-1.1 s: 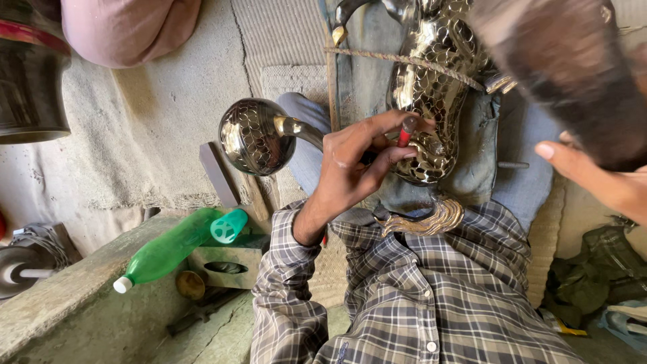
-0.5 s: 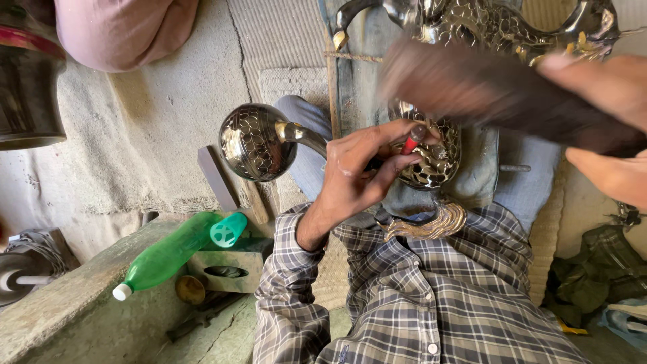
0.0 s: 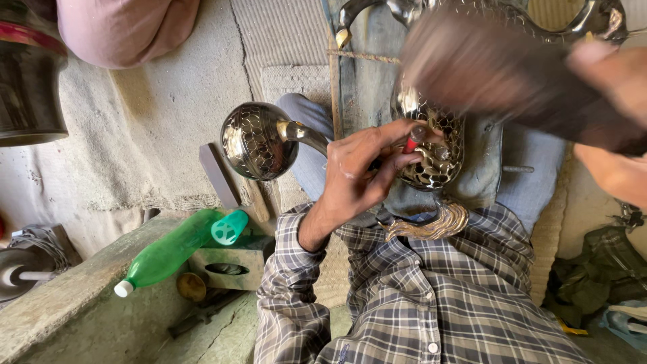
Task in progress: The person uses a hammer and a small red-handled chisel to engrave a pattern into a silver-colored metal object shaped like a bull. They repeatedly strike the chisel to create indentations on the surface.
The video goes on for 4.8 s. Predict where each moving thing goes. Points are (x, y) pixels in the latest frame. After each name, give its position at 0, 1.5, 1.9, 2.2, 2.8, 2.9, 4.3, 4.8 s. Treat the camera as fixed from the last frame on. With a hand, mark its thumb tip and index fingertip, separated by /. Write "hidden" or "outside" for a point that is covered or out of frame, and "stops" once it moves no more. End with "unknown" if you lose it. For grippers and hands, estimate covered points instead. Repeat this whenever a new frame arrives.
dark wooden bar mallet: (526, 83) (528, 63) (501, 77) (497, 88) (505, 79) (487, 114) (529, 92) (608, 83)
small red-handled chisel: (412, 143) (411, 143) (408, 140) (413, 141) (416, 141) (410, 148) (386, 138) (382, 129)
left hand: (412, 157)/(412, 128) (409, 158)/(409, 129) (407, 158)/(407, 129) (410, 159)/(412, 138) (411, 158)/(411, 130) (412, 157)/(412, 132) (395, 151)/(394, 122) (394, 142)/(389, 110)
right hand: (571, 133)/(542, 80) (554, 122)/(533, 45) (560, 132)/(518, 71) (556, 122)/(519, 76) (558, 120)/(530, 75) (561, 125)/(513, 84) (550, 134)/(568, 80) (542, 151)/(587, 121)

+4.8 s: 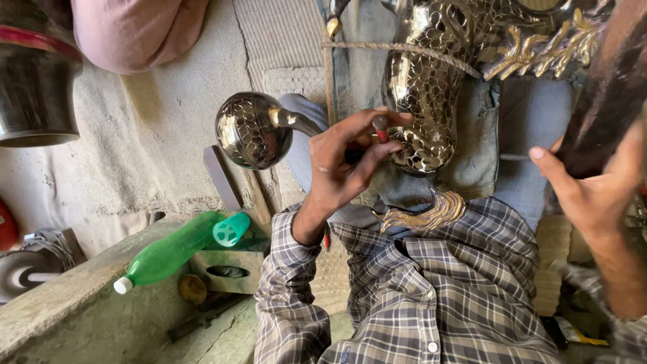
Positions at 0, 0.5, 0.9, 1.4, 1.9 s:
dark wooden bar mallet: (612, 86) (602, 54) (428, 104) (451, 76) (453, 113)
left hand: (395, 145)/(388, 113) (396, 142)/(389, 111) (395, 148)/(389, 126) (396, 150)/(389, 139) (398, 150)/(393, 135)
right hand: (549, 156)/(593, 125) (541, 126)/(544, 102) (530, 119)/(466, 78) (526, 119)/(481, 75) (541, 116)/(471, 76)

